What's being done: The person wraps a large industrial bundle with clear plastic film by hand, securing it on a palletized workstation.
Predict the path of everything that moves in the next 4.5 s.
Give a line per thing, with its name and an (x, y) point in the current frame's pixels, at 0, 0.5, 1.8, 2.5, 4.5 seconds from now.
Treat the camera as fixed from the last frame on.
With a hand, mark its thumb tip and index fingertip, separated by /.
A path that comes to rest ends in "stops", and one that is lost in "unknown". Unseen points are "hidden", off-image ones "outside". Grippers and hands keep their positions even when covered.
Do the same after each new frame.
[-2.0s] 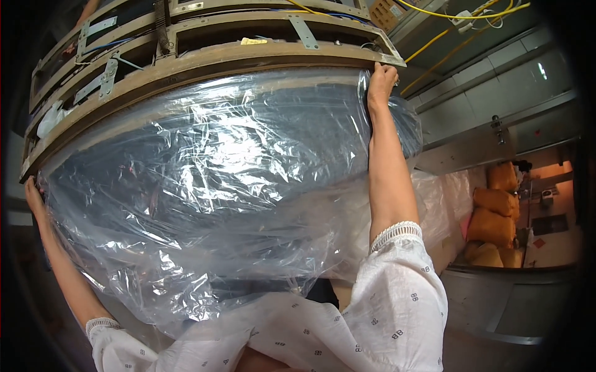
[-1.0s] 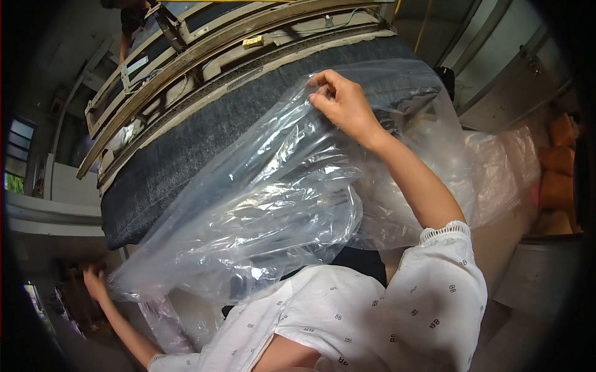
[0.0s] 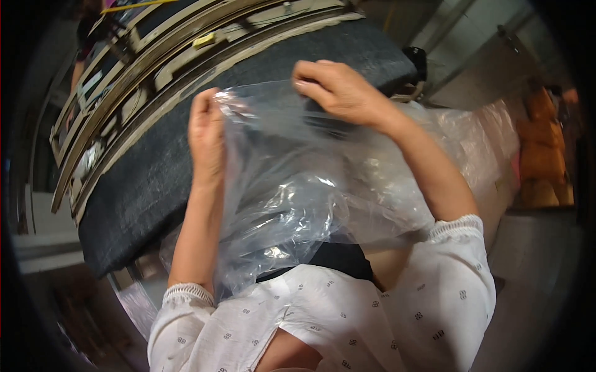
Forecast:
large clear plastic bag: (298, 181) (277, 201) (295, 210) (297, 198) (192, 201)
left hand: (216, 104)/(217, 93) (97, 185)/(95, 179) (75, 258)/(77, 257) (76, 248)/(75, 250) (77, 237)/(76, 239)
right hand: (302, 92)/(303, 86) (345, 170)/(347, 156) (417, 106)/(417, 104) (422, 112)/(417, 104) (329, 207)/(227, 210)

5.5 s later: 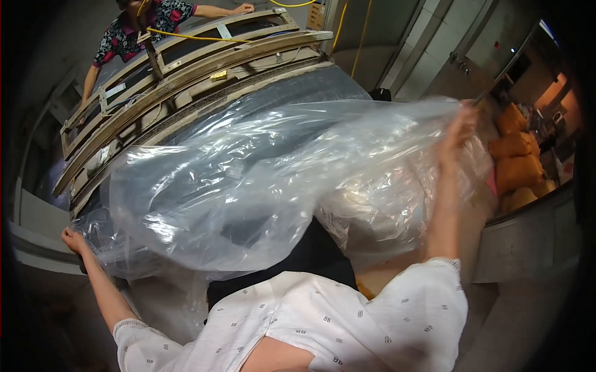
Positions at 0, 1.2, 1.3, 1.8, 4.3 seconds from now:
large clear plastic bag: (256, 181) (245, 186) (246, 187) (247, 186) (269, 179)
left hand: (66, 227)/(64, 228) (71, 262)/(68, 263) (72, 260)/(69, 261) (72, 315)/(71, 311) (92, 206)/(88, 198)
right hand: (463, 109)/(459, 105) (314, 83)/(316, 80) (315, 80)/(317, 78) (293, 79)/(295, 75) (372, 136)/(378, 121)

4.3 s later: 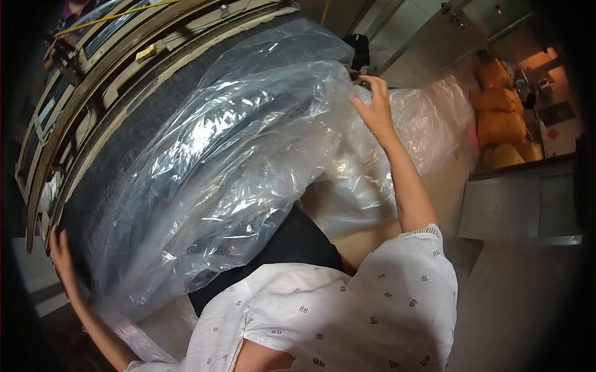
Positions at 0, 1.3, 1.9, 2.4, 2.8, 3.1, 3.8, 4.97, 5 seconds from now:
large clear plastic bag: (223, 172) (204, 179) (183, 220) (150, 211) (152, 200) (149, 194) (142, 199) (175, 233) (175, 234)
hinged wooden sealing bar: (107, 65) (107, 65) (107, 65) (107, 65) (107, 65) (107, 65) (107, 91) (102, 69) (102, 69)
left hand: (57, 248)/(52, 239) (111, 278)/(111, 277) (128, 323)/(128, 324) (86, 312)/(83, 306) (52, 229)/(53, 226) (48, 214)/(50, 213) (46, 224)/(51, 227) (161, 170)/(156, 161) (159, 171)/(154, 163)
right hand: (350, 98)/(358, 80) (221, 48)/(225, 45) (172, 96)/(185, 83) (149, 54)/(152, 53) (178, 47)/(183, 45) (182, 43)/(188, 41) (195, 21)/(207, 27) (187, 188)/(169, 161) (187, 188)/(171, 163)

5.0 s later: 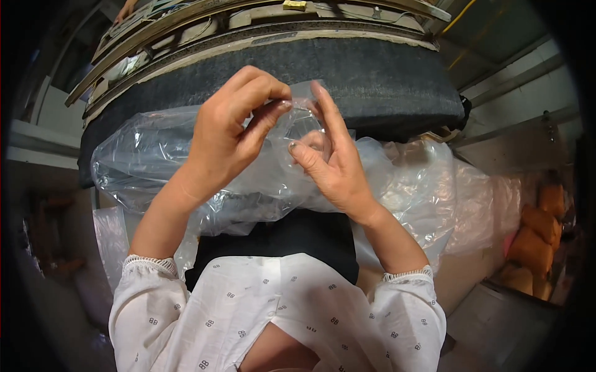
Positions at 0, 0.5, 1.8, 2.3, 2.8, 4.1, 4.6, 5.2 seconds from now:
large clear plastic bag: (261, 172) (243, 187) (297, 132) (308, 145) (269, 142) (235, 135) (293, 182) (280, 151)
left hand: (287, 111)/(288, 101) (266, 155)/(266, 138) (88, 165)/(87, 162) unknown
right hand: (303, 142)/(298, 111) (275, 165)/(269, 150) (458, 91)/(464, 84) (461, 80)/(465, 73) (448, 73)/(446, 71) (349, 201)/(359, 174) (550, 194)/(554, 180) (450, 84)/(465, 85)

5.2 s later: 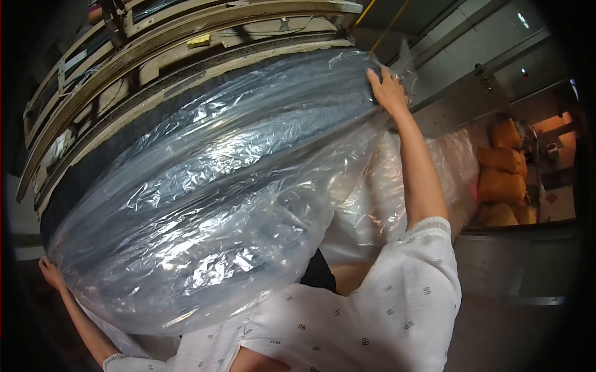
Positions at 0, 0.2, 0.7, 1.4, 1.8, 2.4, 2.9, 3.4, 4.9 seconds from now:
large clear plastic bag: (219, 195) (211, 193) (211, 199) (158, 211) (161, 205) (159, 194) (155, 198) (208, 182) (186, 221)
hinged wooden sealing bar: (149, 46) (149, 46) (149, 46) (149, 46) (149, 46) (146, 76) (151, 46) stops
right hand: (368, 73)/(384, 69) (359, 62)/(371, 54) (303, 91)/(301, 79) (352, 20)/(351, 16) (346, 36)/(348, 38) (351, 32)/(363, 36) (329, 45)/(333, 48) (332, 89)/(337, 73) (279, 89)/(274, 90)

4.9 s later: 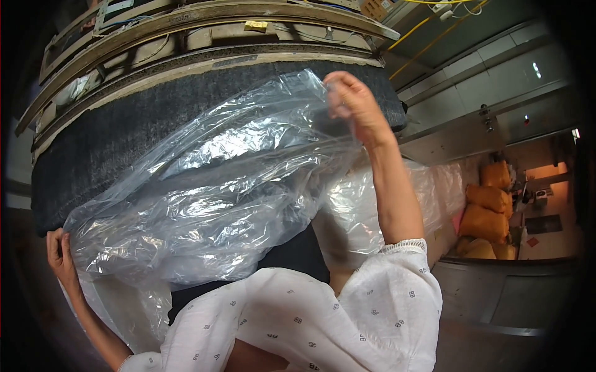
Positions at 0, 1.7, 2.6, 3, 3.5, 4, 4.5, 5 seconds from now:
large clear plastic bag: (214, 191) (185, 169) (184, 159) (157, 173) (211, 191) (207, 195) (136, 233) (126, 325)
hinged wooden sealing bar: (196, 17) (196, 17) (191, 46) (176, 22) stops
left hand: (63, 236)/(64, 237) (44, 144)/(46, 145) (45, 128)/(46, 135) (43, 167)/(45, 163) (138, 196)/(134, 189) (162, 232)/(155, 232) (149, 297)/(145, 303) unknown
right hand: (329, 90)/(323, 90) (322, 47)/(325, 47) (343, 41)/(344, 49) (344, 71)/(341, 71) (293, 219)/(289, 182) (230, 219)/(214, 186) (157, 225)/(129, 206) (174, 142)/(155, 122)

